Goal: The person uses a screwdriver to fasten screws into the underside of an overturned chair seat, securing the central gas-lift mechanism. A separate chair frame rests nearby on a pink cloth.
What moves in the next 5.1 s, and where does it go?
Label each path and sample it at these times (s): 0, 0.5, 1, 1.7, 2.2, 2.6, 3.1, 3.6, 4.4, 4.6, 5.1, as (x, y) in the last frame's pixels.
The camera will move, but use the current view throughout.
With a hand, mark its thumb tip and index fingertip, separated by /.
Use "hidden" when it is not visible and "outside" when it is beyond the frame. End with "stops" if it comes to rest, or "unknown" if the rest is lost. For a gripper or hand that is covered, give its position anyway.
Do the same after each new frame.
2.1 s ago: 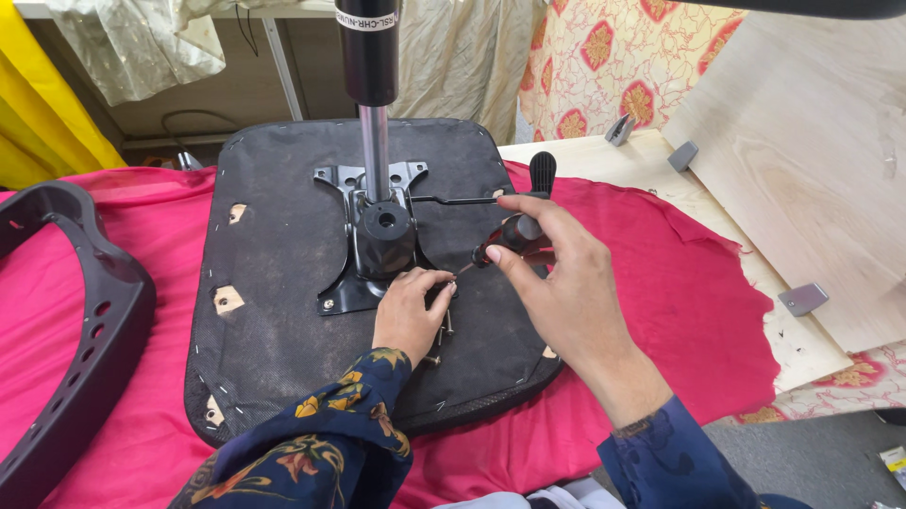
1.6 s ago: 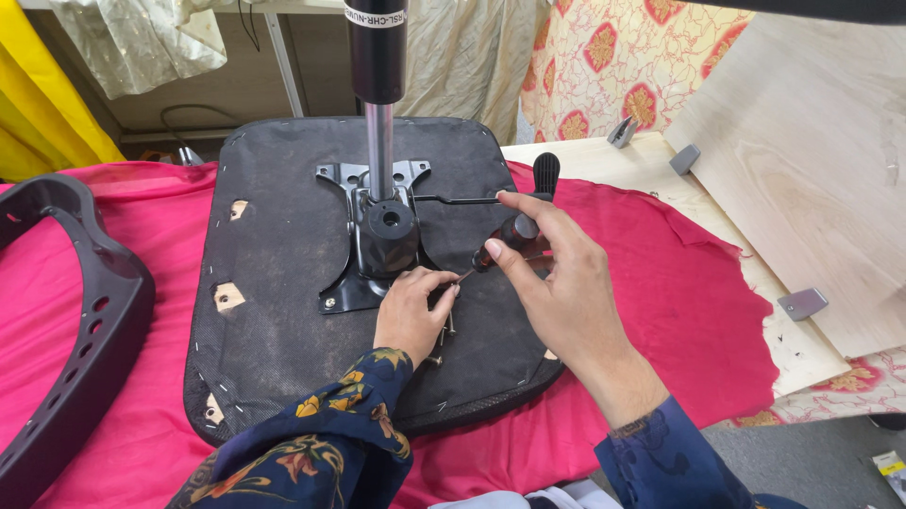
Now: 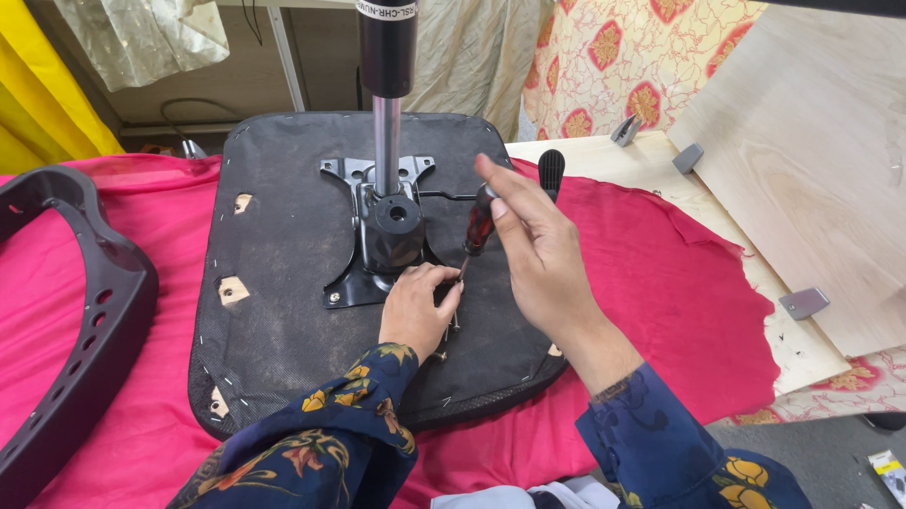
right hand: (497, 205)/(480, 166) (489, 193)/(476, 159) (499, 200)/(495, 166) (495, 206)/(484, 179) (498, 205)/(492, 186) (492, 205)/(497, 186) (486, 203)/(490, 179) (521, 188)/(510, 157) (495, 187)/(487, 171) (485, 188)/(505, 183) (498, 187)/(502, 168)

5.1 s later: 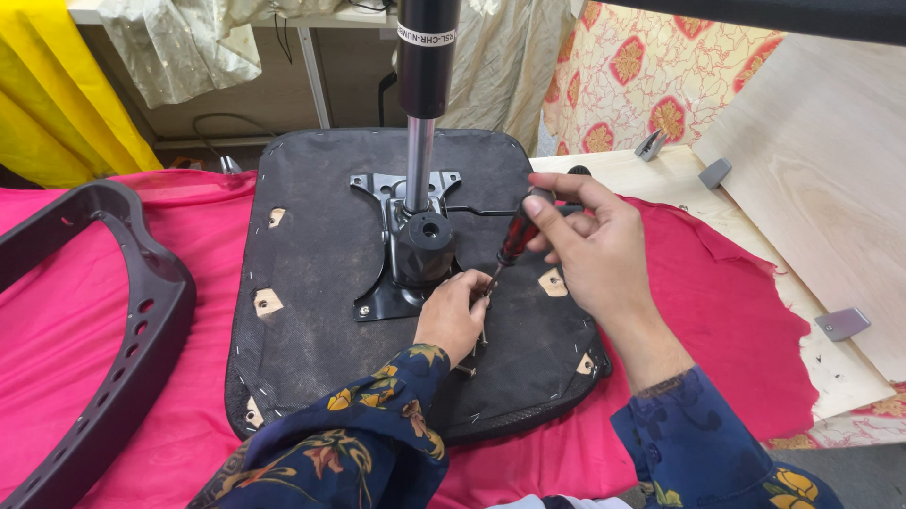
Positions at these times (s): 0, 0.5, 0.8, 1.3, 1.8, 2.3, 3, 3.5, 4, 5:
red and black screwdriver: (517, 238) (524, 243) (516, 245) (517, 240) (522, 245) (530, 256) (521, 249) (529, 259) (522, 252) (515, 245)
left hand: (486, 298)/(488, 287) (491, 295)/(487, 288) (488, 297)/(490, 282) (489, 298)/(486, 285) (490, 294)/(484, 283) (491, 301)/(483, 281) (473, 305)/(471, 281) (388, 316)/(360, 290) (399, 313)/(358, 286) (397, 313)/(356, 283)
right hand: (532, 206)/(534, 187) (545, 200)/(529, 187) (521, 211)/(545, 202) (537, 211)/(533, 189) (536, 205)/(530, 200) (538, 210)/(541, 205) (533, 214)/(532, 198) (527, 209)/(544, 210) (534, 210)/(560, 208) (536, 212)/(520, 190)

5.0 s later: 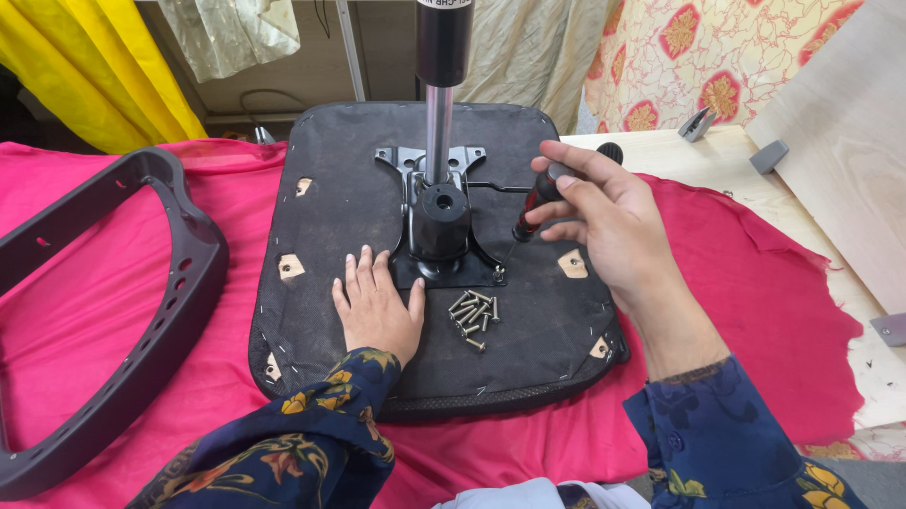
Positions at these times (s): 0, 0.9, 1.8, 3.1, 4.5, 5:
red and black screwdriver: (535, 212) (542, 234) (537, 221) (533, 226) (535, 237) (535, 227)
right hand: (557, 178)/(543, 155) (547, 190)/(575, 187) (566, 183)/(556, 167) (547, 192)/(554, 181) (551, 201)/(574, 197) (557, 199)/(565, 183)

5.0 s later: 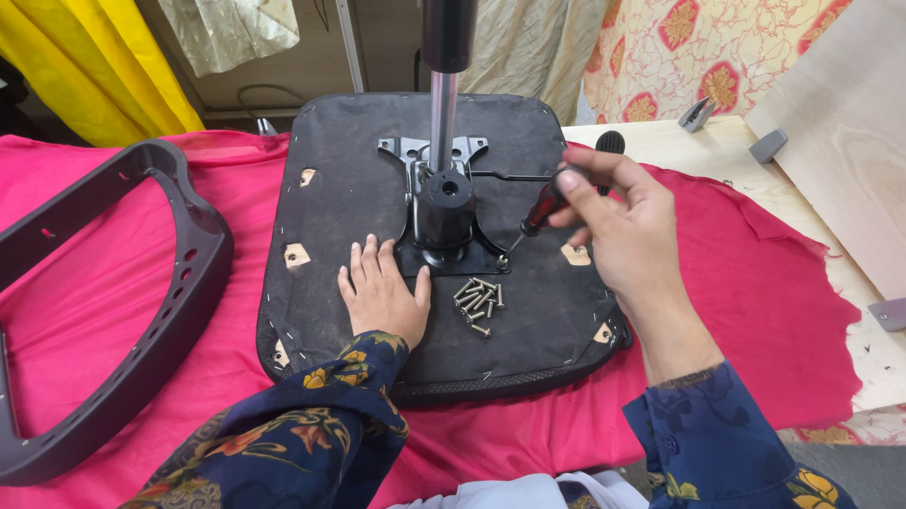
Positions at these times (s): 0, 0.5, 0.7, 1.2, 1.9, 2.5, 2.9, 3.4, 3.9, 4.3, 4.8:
right hand: (564, 181)/(571, 166) (578, 174)/(572, 156) (562, 182)/(590, 183) (551, 183)/(582, 175) (555, 175)/(564, 165) (577, 164)/(561, 151) (563, 175)/(576, 177) (567, 188)/(592, 174) (566, 186)/(585, 181) (571, 175)/(580, 169) (576, 171)/(579, 156)

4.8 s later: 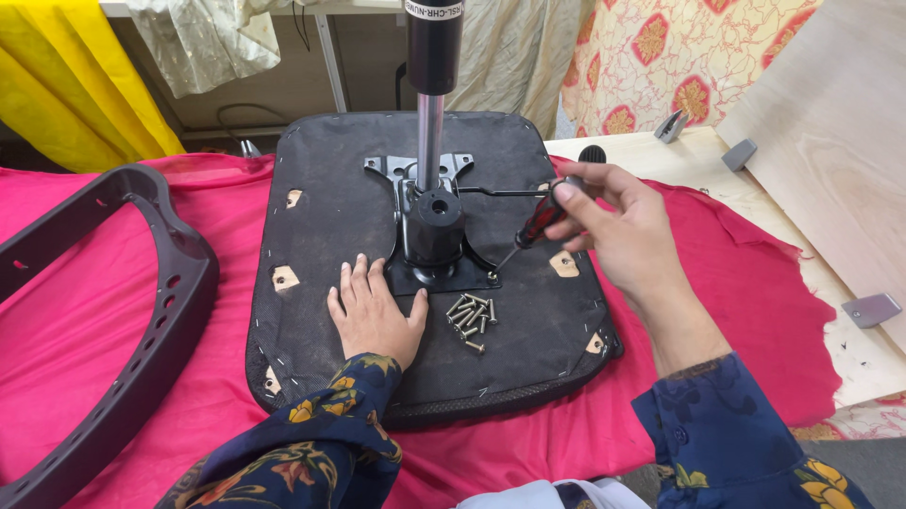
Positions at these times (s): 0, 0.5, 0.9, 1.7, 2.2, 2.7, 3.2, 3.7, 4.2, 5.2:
right hand: (562, 190)/(564, 176) (571, 189)/(560, 177) (574, 182)/(564, 187) (564, 185)/(549, 159) (548, 186)/(557, 182) (555, 198)/(575, 197) (548, 207)/(564, 196) (561, 199)/(565, 190) (580, 199)/(564, 179) (552, 196)/(569, 196)

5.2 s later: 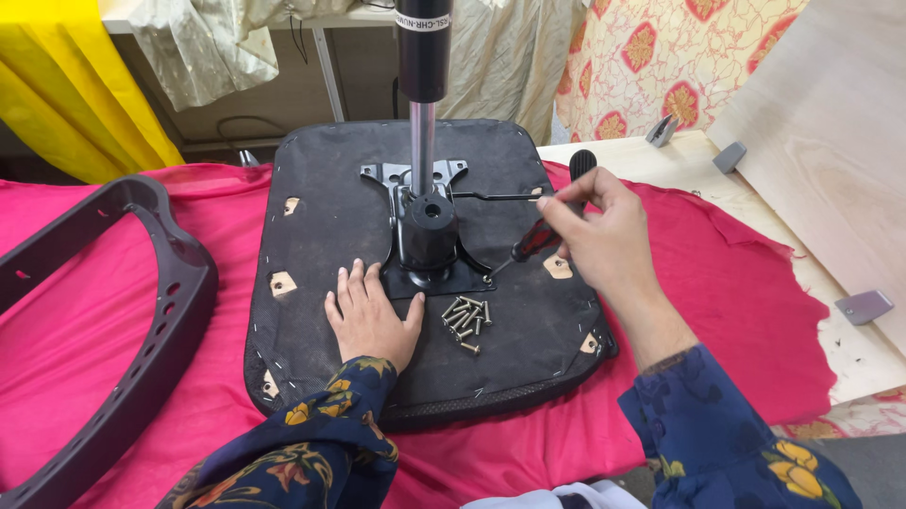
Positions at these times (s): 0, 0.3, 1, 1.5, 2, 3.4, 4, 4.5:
red and black screwdriver: (534, 239) (524, 226) (518, 235) (526, 229) (533, 228) (570, 262) (529, 306) (528, 312)
left hand: (418, 295)/(371, 262) (418, 294)/(370, 262) (417, 295)/(370, 263) (417, 296)/(368, 263) (416, 296)/(370, 264) (442, 309)/(402, 280) (461, 331)/(441, 308) (457, 327)/(440, 313)
right hand: (541, 196)/(559, 196) (548, 191)/(534, 172) (534, 207)/(550, 200) (548, 199)/(552, 187) (559, 196)/(548, 179) (598, 236)/(593, 234) (529, 323)/(534, 294) (525, 322)/(522, 305)

